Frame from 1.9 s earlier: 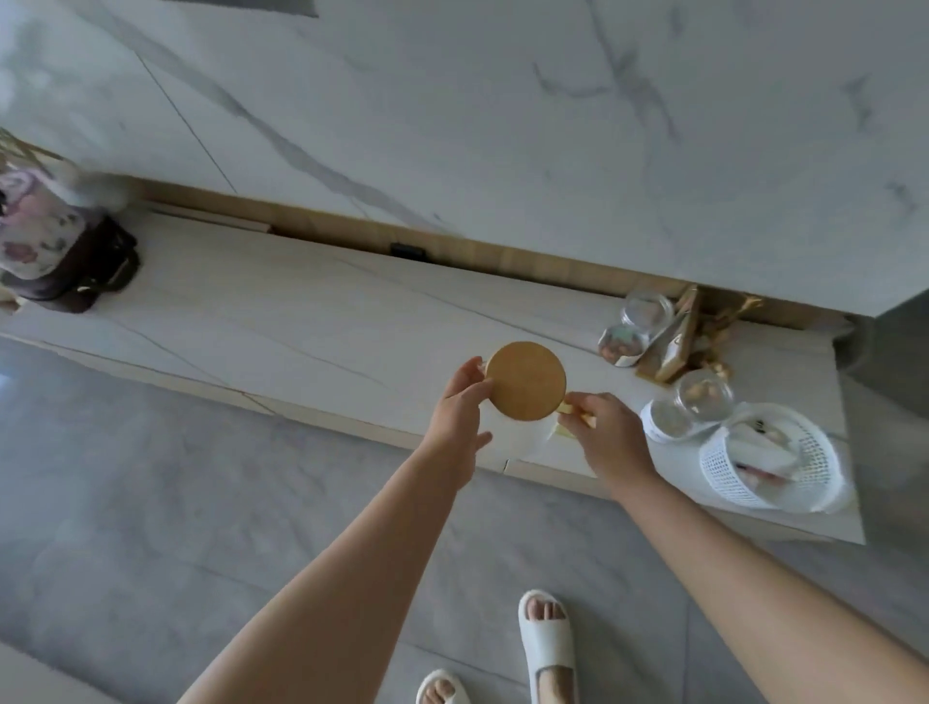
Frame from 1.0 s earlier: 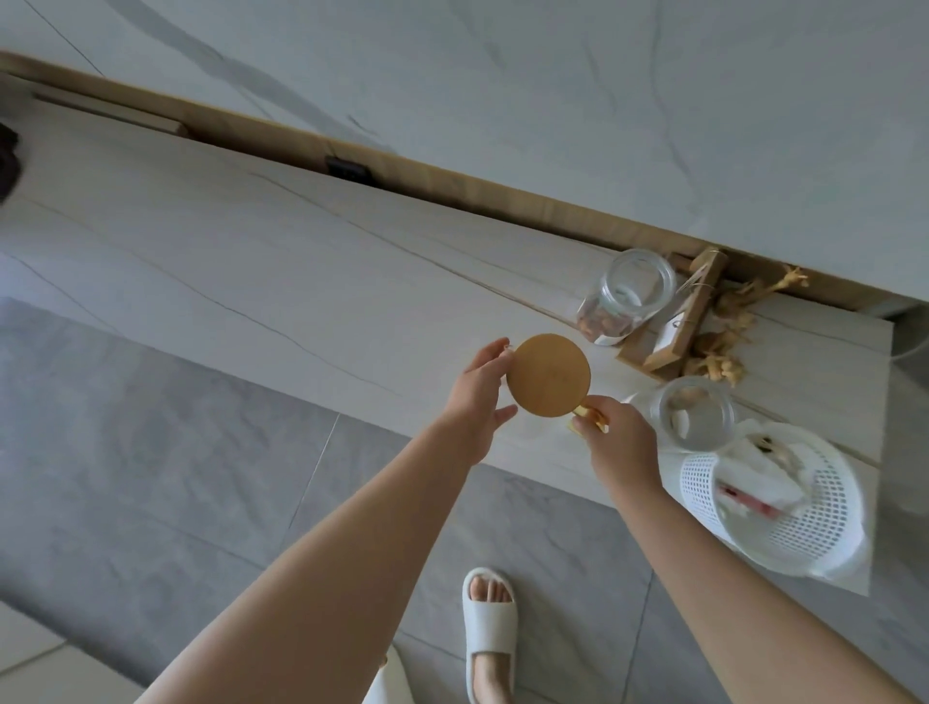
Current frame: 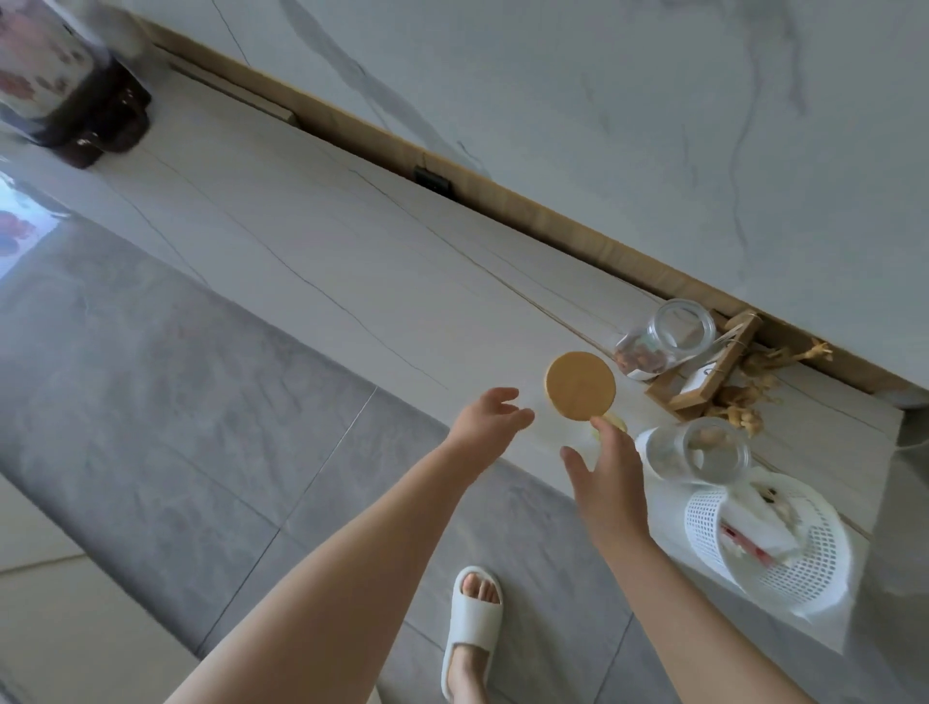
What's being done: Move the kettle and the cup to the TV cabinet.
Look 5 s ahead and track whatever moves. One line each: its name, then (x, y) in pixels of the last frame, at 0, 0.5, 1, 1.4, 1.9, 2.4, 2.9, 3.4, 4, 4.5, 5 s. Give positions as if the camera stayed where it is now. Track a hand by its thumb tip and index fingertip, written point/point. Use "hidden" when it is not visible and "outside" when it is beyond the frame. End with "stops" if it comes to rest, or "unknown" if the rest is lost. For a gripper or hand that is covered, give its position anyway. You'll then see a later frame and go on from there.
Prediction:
left hand: (532, 413)/(518, 393) (219, 614)/(232, 596) outside outside outside outside outside outside outside outside outside
right hand: (567, 444)/(592, 415) (256, 589)/(272, 537) outside outside outside outside outside outside outside outside outside

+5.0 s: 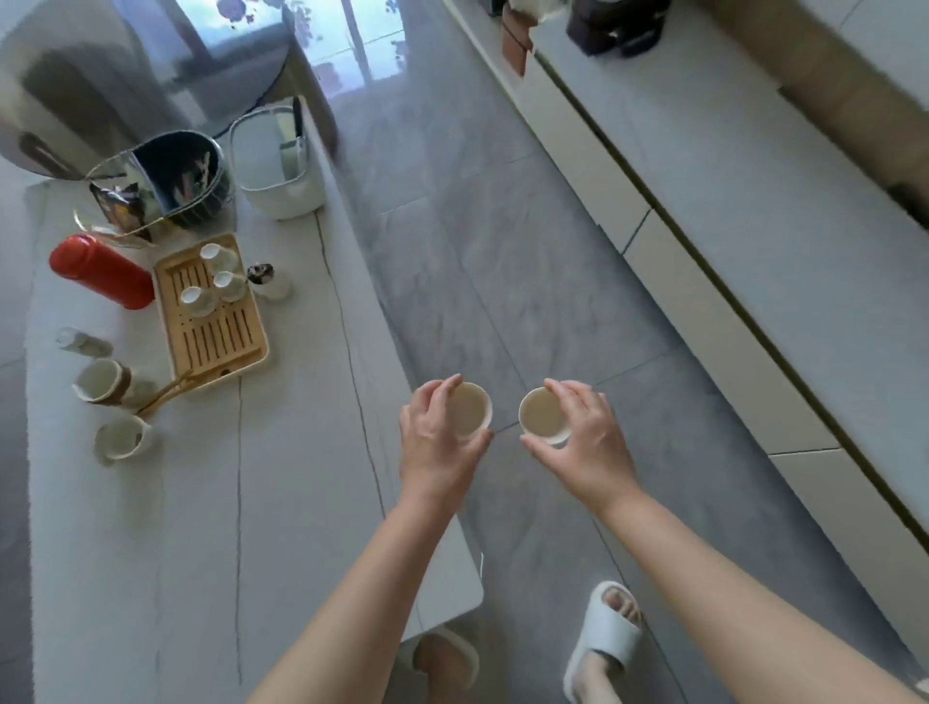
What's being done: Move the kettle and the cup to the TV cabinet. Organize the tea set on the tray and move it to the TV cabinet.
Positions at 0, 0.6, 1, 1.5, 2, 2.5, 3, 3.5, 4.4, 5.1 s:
small white teacup: (543, 414) outside outside (919, 407) (897, 401) (911, 397) (928, 399) (928, 399) hidden hidden
small white teacup: (467, 409) (852, 403) outside (883, 382) (865, 383) (873, 378) (888, 373) (888, 373) hidden hidden
left hand: (489, 429)/(459, 376) (873, 431)/(854, 364) outside (883, 398)/(895, 359) (863, 395)/(877, 361) (871, 395)/(883, 349) outside/(908, 307) (775, 338)/(723, 331) (244, 645)/(238, 626) (100, 414)/(100, 434)
right hand: (523, 437)/(545, 383) (913, 464)/outside outside (904, 409)/outside (888, 402)/(921, 391) (898, 399)/outside outside (827, 332)/(801, 298) (333, 517)/(317, 464) (163, 305)/(151, 292)

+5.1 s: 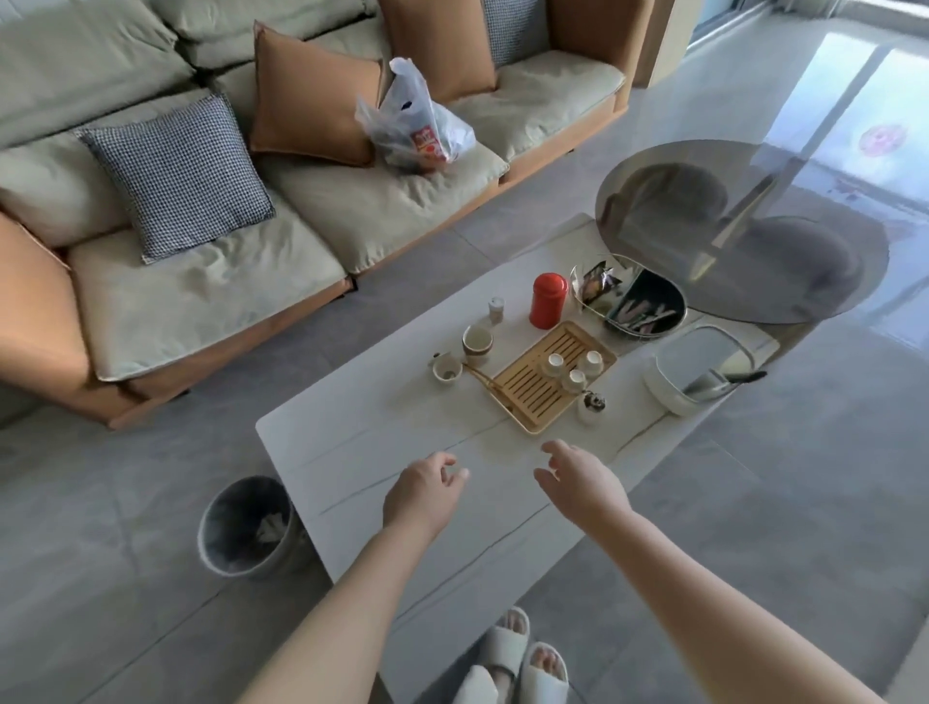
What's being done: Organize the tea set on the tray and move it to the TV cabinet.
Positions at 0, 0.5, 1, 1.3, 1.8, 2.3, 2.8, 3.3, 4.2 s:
wooden tea tongs: (488, 383) (488, 383) (488, 383) (488, 383) (479, 375) (509, 398) stops
left hand: (462, 464)/(451, 454) (446, 414)/(439, 410) (451, 380)/(442, 375) (446, 374)/(434, 364) (446, 361)/(434, 351) (449, 363)/(438, 350) (438, 366)/(435, 352) (442, 376)/(442, 357) (431, 384)/(418, 366)
right hand: (536, 462)/(543, 438) (501, 412)/(507, 397) (495, 395)/(500, 388) (484, 389)/(492, 373) (486, 386)/(493, 374) (520, 415)/(525, 406) (520, 413)/(528, 408) (477, 394)/(478, 380) (456, 375)/(459, 356)

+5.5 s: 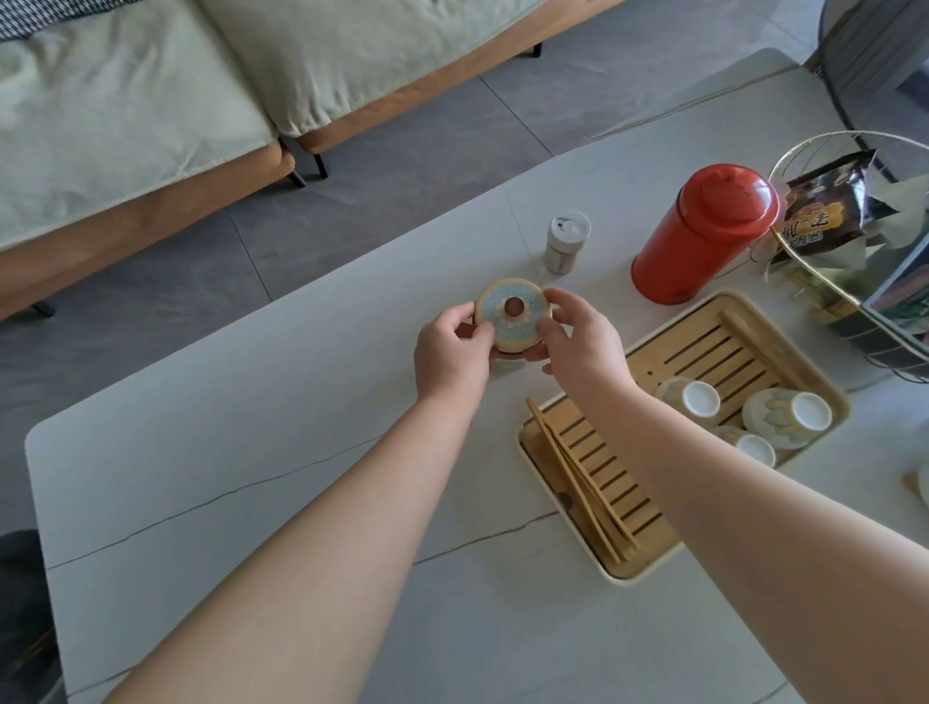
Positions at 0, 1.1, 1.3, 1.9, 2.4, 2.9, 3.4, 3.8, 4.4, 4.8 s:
wooden tea tongs: (581, 482) (581, 482) (581, 482) (581, 482) (581, 482) (581, 482) (581, 482) (581, 482) (531, 554) (497, 581)
blue ceramic lid with brown knob: (512, 312) (603, 341) (620, 379) (630, 398) (629, 399) (629, 399) (629, 399) (629, 399) (580, 471) (564, 529)
ceramic pitcher with brown band: (507, 359) (576, 393) (607, 429) (614, 448) (614, 442) (614, 442) (614, 442) (614, 442) (566, 512) (554, 566)
white tea jar with floral top: (791, 537) (791, 537) (791, 537) (791, 537) (783, 535) (787, 543) (672, 486) (675, 490) (618, 575) (567, 644)
bamboo tea tray: (682, 435) (682, 435) (682, 435) (682, 435) (682, 435) (682, 435) (682, 435) (681, 427) (647, 499) (621, 578)
left hand: (487, 321)/(478, 304) (567, 353)/(553, 324) (586, 393)/(574, 363) (589, 407)/(582, 382) (594, 456)/(578, 431) (580, 522)/(547, 467) (561, 504)/(525, 472) (558, 493)/(534, 474) (498, 545)/(479, 517) (464, 564)/(460, 519)
right hand: (547, 316)/(543, 286) (642, 354)/(636, 322) (658, 392)/(658, 363) (666, 415)/(661, 388) (772, 545)/(801, 488) (766, 566)/(800, 501) (649, 508)/(686, 442) (661, 539)/(716, 464) (669, 617)/(682, 564) (741, 625)/(743, 585)

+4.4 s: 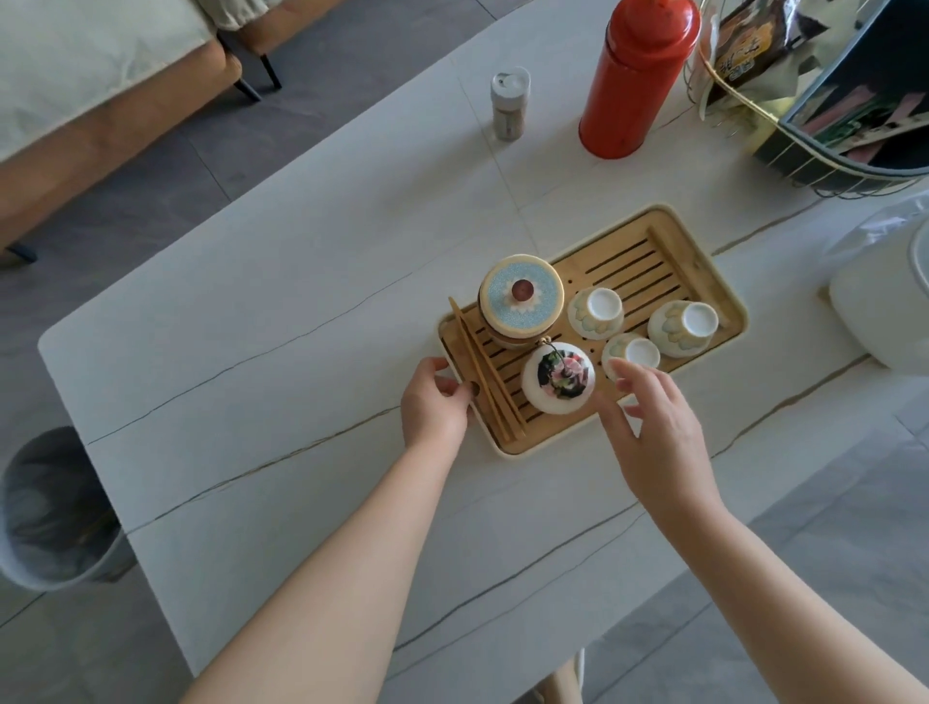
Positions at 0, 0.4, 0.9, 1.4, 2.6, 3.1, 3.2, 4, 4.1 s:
wooden tea tongs: (488, 373) (460, 398) (461, 397) (488, 421) outside outside outside outside outside
blue ceramic lid with brown knob: (521, 293) (510, 343) (506, 347) (546, 367) outside hidden hidden outside outside
ceramic pitcher with brown band: (515, 335) (507, 379) hidden hidden hidden hidden hidden hidden hidden
white tea jar with floral top: (559, 377) (519, 432) (515, 437) (539, 477) outside outside outside outside outside
bamboo tea tray: (592, 329) (572, 395) (566, 400) (594, 436) outside outside outside outside outside
left hand: (465, 381)/(448, 363) (438, 398)/(432, 366) (434, 373)/(448, 369) (451, 378)/(458, 378) outside outside outside outside outside
right hand: (597, 395)/(609, 359) (656, 398)/(661, 372) (701, 395)/(721, 382) (769, 457)/(770, 438) unknown

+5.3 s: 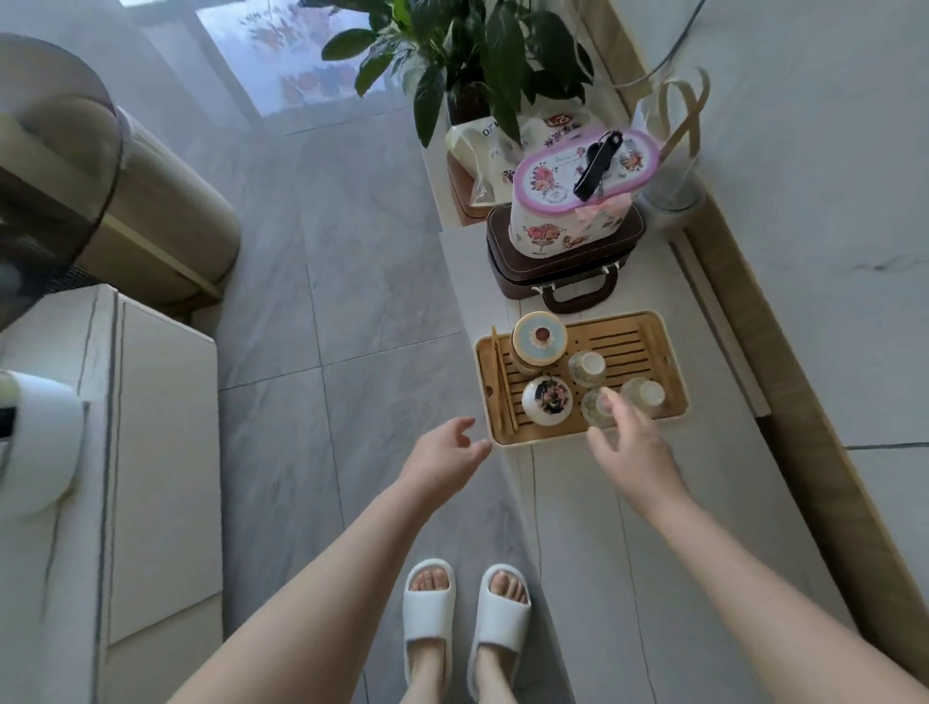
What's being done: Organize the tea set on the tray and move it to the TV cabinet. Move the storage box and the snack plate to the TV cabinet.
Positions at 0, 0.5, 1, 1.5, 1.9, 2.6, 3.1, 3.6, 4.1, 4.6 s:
white storage box with gray lid: (35, 440) (35, 440) (35, 440) (35, 440) (35, 440) (19, 439) (60, 421) (301, 462) (575, 521) (647, 499)
left hand: (491, 435)/(470, 413) (297, 550)/(299, 540) outside outside outside outside outside (198, 534)/(203, 477) (499, 555)/(501, 504) (586, 513)/(576, 467)
right hand: (590, 424)/(599, 386) (332, 511)/(346, 464) (14, 648)/(57, 592) outside outside/(7, 489) (8, 497)/(32, 455) (47, 498)/(61, 457) (291, 564)/(290, 510) (587, 635)/(592, 593) (635, 589)/(659, 560)

